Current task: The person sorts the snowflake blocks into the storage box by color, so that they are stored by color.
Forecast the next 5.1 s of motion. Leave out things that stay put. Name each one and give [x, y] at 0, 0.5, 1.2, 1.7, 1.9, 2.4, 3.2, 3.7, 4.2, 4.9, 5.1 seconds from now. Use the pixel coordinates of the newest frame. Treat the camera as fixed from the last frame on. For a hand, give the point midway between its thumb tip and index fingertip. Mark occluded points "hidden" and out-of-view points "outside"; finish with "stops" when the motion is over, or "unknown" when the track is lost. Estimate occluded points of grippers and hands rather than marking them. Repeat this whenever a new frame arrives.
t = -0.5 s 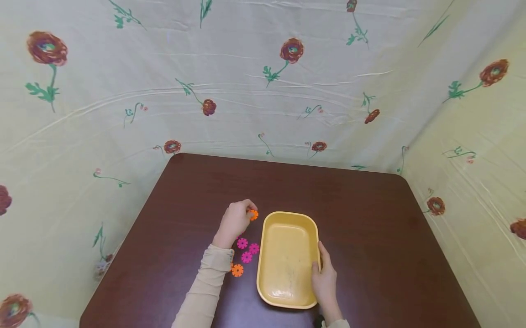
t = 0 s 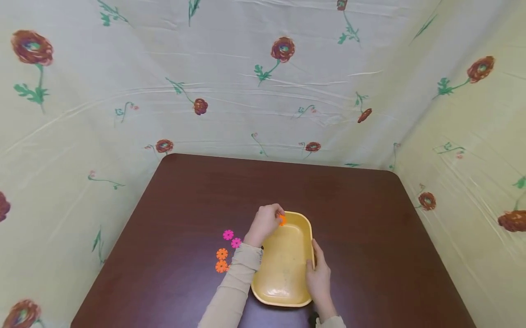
orange snowflake block: [282, 220] [296, 229] [296, 232] stops
left hand: [274, 216] [288, 226] [287, 227] [286, 226] [286, 224] [288, 215] [233, 229] [220, 247] stops

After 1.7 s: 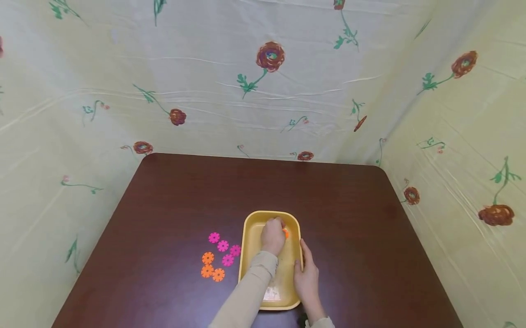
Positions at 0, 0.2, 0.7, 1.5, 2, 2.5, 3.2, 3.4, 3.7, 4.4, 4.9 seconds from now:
orange snowflake block: [208, 258] [208, 258] [208, 258] [208, 258] [208, 258] [208, 258] [213, 258] [213, 257] [212, 250] [234, 229] [258, 224]
left hand: [275, 228] [275, 226] [277, 218] [220, 235] [207, 254] [205, 261] [206, 259] [204, 257] [203, 248] [224, 225] [250, 220]

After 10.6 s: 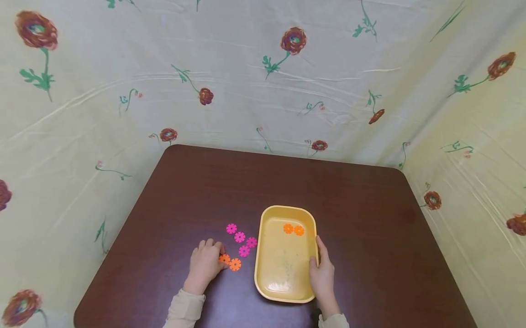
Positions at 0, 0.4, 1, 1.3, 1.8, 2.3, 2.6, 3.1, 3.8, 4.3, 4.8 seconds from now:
orange snowflake block: [224, 260] [224, 259] [225, 256] [224, 250] [239, 236] [269, 225] [286, 224] [301, 229] [301, 244] stops
left hand: [218, 260] [218, 259] [217, 252] [216, 246] [228, 232] [260, 222] [276, 219] [293, 224] [291, 241] stops

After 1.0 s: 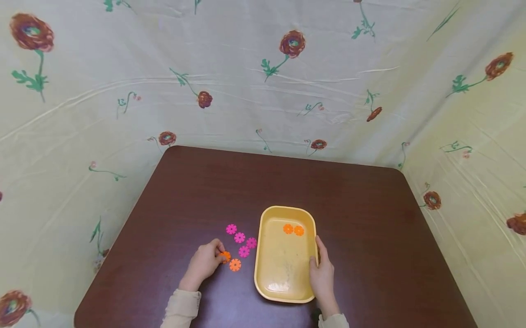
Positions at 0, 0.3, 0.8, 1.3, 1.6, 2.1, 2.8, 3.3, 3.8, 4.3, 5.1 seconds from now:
orange snowflake block: [225, 257] [224, 251] [239, 237] [269, 226] [286, 225] [302, 229] [301, 245] stops
left hand: [217, 254] [215, 248] [228, 233] [260, 223] [276, 220] [293, 225] [291, 241] [292, 243] [294, 241] [293, 243] [293, 227]

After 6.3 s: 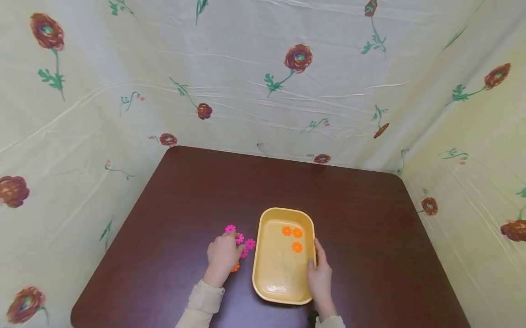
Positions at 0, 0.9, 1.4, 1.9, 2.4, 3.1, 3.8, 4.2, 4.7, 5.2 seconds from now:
orange snowflake block: [235, 266] [235, 266] [235, 264] [234, 260] [237, 242] [253, 231] [285, 225] [292, 233] [289, 244] [289, 247]
left hand: [234, 242] [229, 263] [228, 265] [226, 257] [227, 238] [244, 226] [280, 225] [284, 228] [279, 237] [279, 239]

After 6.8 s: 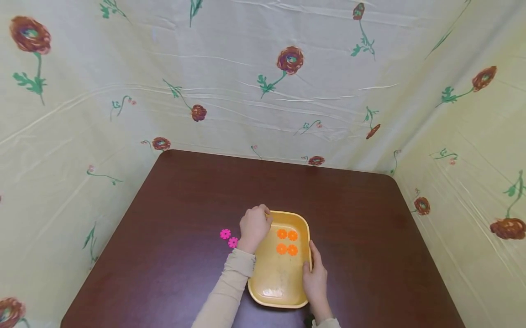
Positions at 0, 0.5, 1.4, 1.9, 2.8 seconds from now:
pink snowflake block: [225, 234] [225, 234] [225, 234] [227, 235] [247, 222]
left hand: [262, 215] [238, 218] [217, 232] [217, 233] [237, 220]

